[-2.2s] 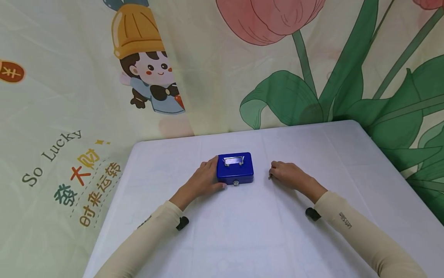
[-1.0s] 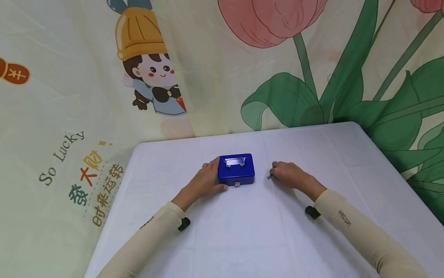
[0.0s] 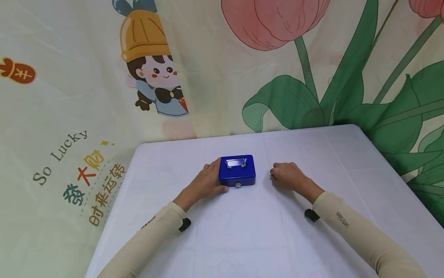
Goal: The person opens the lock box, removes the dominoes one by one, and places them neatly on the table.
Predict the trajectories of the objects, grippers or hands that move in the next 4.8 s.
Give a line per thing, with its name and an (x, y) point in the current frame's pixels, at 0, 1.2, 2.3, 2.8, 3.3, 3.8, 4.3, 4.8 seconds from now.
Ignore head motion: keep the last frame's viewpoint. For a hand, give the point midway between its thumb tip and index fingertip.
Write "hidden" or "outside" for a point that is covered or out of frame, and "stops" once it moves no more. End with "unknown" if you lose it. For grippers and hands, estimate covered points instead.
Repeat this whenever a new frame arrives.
small silver keys on a ring: (271, 178) (269, 178) (258, 185) (248, 192) (243, 193) (241, 194) stops
right hand: (260, 176) (259, 173) (248, 186) (239, 192) (234, 192) stops

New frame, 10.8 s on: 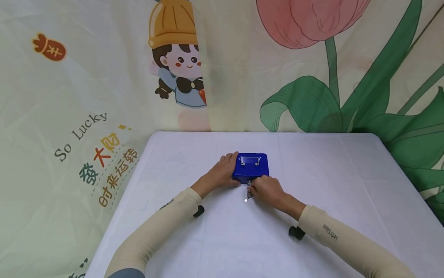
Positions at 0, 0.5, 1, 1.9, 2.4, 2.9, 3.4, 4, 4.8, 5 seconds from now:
small silver keys on a ring: (248, 193) (248, 193) (248, 193) (249, 193) (249, 193) (250, 193) (250, 192) (250, 192) (251, 184) (252, 182)

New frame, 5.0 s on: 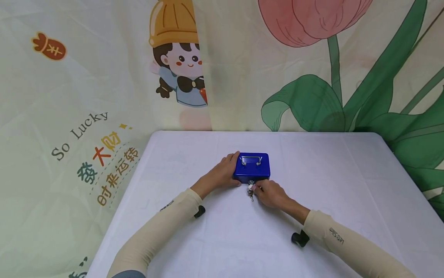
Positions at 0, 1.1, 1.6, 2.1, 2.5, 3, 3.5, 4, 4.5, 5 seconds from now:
right hand: (241, 190) (248, 176) (251, 164) stops

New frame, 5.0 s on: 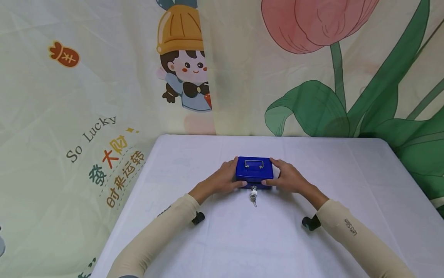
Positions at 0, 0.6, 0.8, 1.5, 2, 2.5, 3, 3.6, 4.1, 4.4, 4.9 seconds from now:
right hand: (254, 169) (254, 167) (254, 167) (254, 165) (254, 164) (255, 165) (255, 163) (255, 161) (256, 157) (255, 156) (257, 152)

